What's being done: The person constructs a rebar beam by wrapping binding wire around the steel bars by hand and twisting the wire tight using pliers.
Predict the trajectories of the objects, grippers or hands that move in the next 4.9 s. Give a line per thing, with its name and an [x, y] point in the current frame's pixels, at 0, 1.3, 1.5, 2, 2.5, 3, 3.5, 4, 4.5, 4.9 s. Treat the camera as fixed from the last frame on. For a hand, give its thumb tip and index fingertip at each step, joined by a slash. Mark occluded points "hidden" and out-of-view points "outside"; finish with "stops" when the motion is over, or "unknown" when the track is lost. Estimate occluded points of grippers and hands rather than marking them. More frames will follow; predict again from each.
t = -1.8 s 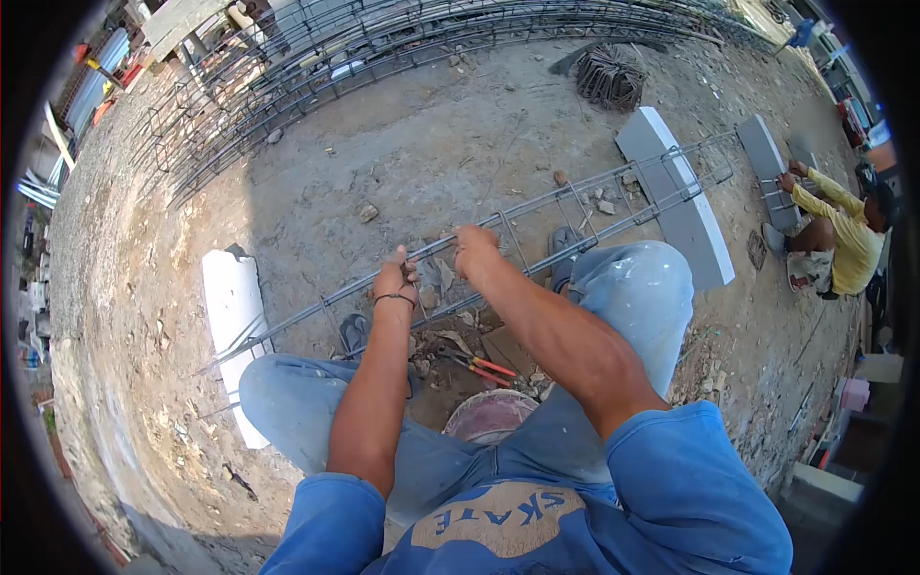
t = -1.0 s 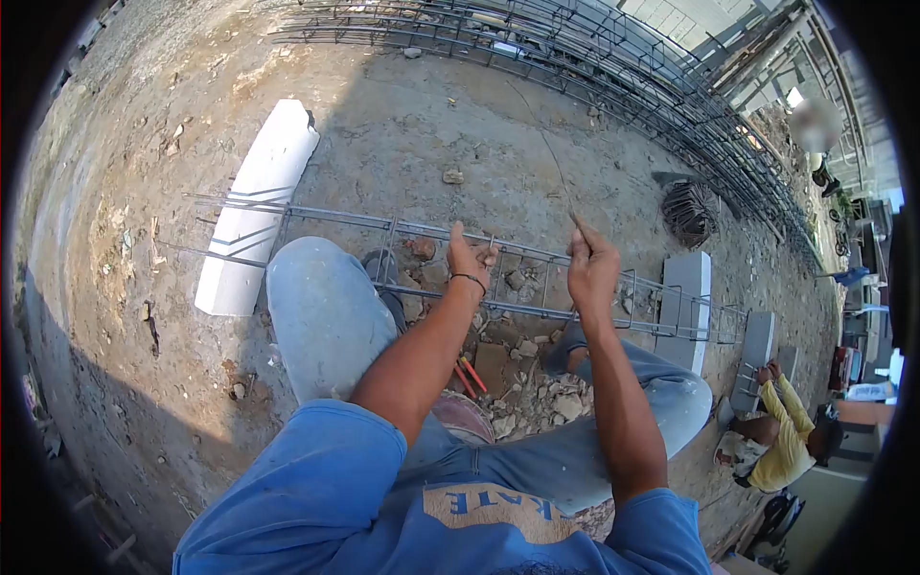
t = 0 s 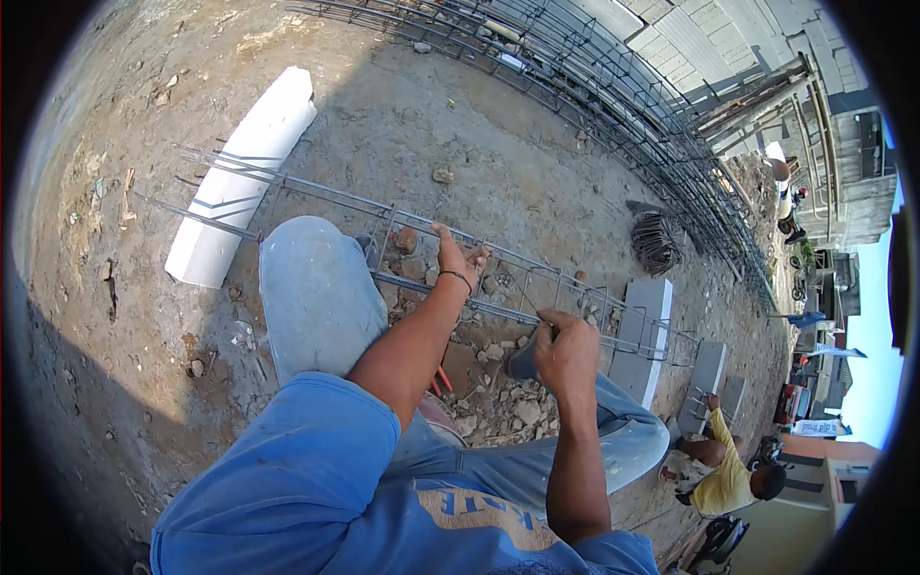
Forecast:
length of thin binding wire: [529, 305] [500, 301] [508, 308] [495, 256] [497, 248] [486, 244] [479, 242] [487, 245] [477, 235] [478, 235]
left hand: [431, 223]/[461, 244] [467, 228]/[480, 239] [469, 228]/[482, 238] [471, 231]/[481, 246] [474, 231]/[483, 243] [469, 228]/[475, 239] [470, 228]/[473, 236] [477, 235]/[478, 243] [480, 237]/[478, 244] [475, 230]/[480, 240]
right hand: [548, 328]/[546, 315] [503, 302]/[501, 300] [510, 295]/[502, 294] [524, 237]/[509, 230] [511, 255]/[506, 246] [495, 253]/[489, 240] [490, 250]/[486, 240] [500, 250]/[491, 236] [475, 227]/[478, 232] [480, 226]/[484, 230]

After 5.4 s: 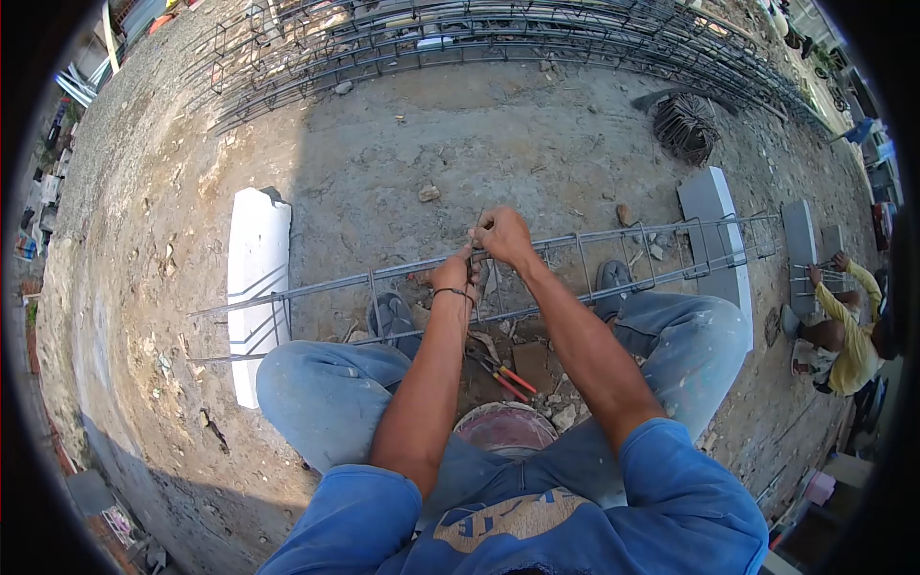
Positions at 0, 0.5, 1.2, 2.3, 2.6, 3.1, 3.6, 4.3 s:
length of thin binding wire: [476, 240] [478, 258] [478, 259] [480, 239] [474, 240] [474, 248] [495, 155] [491, 156]
right hand: [474, 235]/[482, 236] [491, 273]/[483, 263] [489, 269]/[484, 253] [491, 248]/[490, 245] [481, 242]/[478, 238] [479, 269]/[481, 249] [467, 235]/[483, 236] [472, 244]/[468, 239]

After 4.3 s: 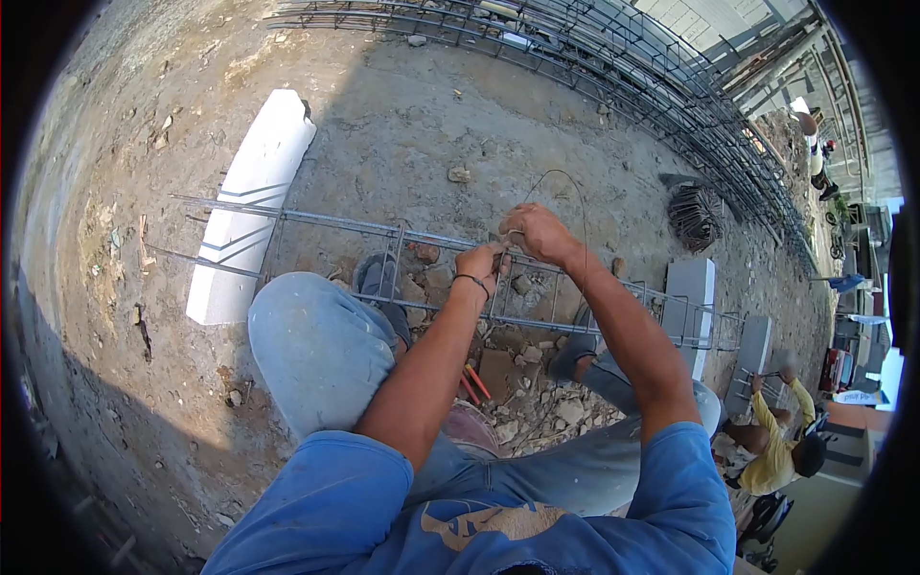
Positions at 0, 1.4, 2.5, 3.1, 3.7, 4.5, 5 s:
red-handled pliers: [471, 381] [461, 362] [587, 234] [545, 211] [533, 204] [543, 238] [540, 217]
length of thin binding wire: [561, 172] [608, 232] [609, 225] [631, 243] [628, 228] [523, 143] [477, 160]
right hand: [513, 242]/[510, 236] [470, 377]/[478, 371] [609, 241]/[596, 215] [560, 209]/[541, 185] [545, 187]/[532, 181] [550, 241]/[551, 236] [567, 219]/[560, 202]

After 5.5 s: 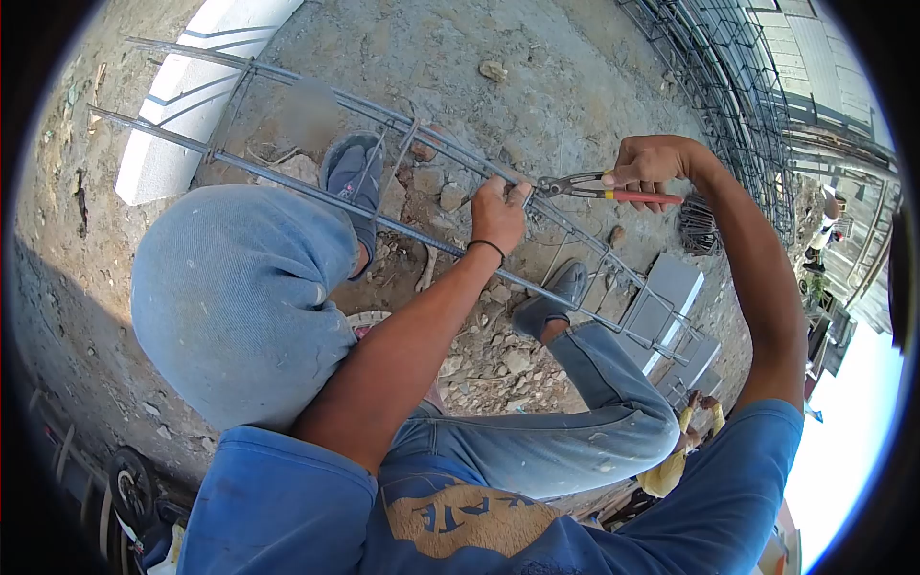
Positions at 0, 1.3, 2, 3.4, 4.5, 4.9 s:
red-handled pliers: [601, 188] [585, 164] [596, 189] [590, 167] [601, 190] [667, 162]
length of thin binding wire: [558, 252] hidden hidden hidden hidden [562, 156]
left hand: [527, 187]/[521, 192] [527, 198]/[515, 193] [587, 203]/[544, 209] [558, 139]/[585, 149] [563, 158]/[602, 172] [687, 163]/[678, 170]
right hand: [609, 183]/[630, 190] [612, 165]/[617, 141] [612, 192]/[647, 208] [632, 153]/[620, 133] [637, 212]/[631, 194] [638, 240]/[656, 224]

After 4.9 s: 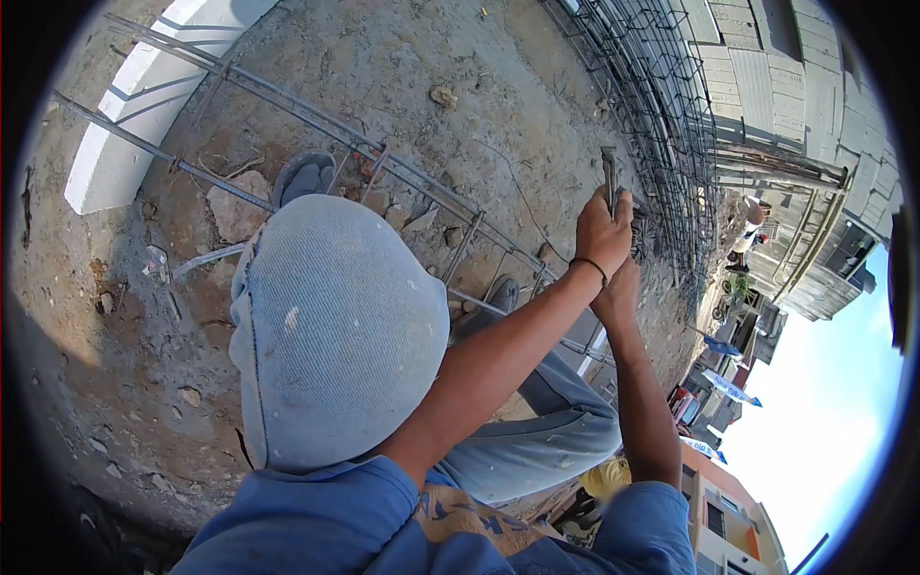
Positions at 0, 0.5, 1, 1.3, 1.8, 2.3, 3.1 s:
red-handled pliers: [611, 194] [639, 354] [548, 362] [540, 367] [519, 412] [562, 353] [496, 364]
length of thin binding wire: [517, 187] [593, 325] [579, 372] [579, 393] [573, 364] [635, 399] [852, 227]
left hand: [629, 196]/[619, 200] [640, 386]/[642, 337] [572, 390]/[556, 381] [549, 420]/[556, 403] [581, 361]/[571, 355] [654, 400]/[631, 397] [840, 252]/[817, 224]
right hand: [584, 261]/[599, 247] [594, 369]/[596, 361] [514, 399]/[537, 372] [504, 405]/[508, 383] [500, 412]/[565, 400] [535, 383]/[546, 351] [483, 390]/[478, 379]

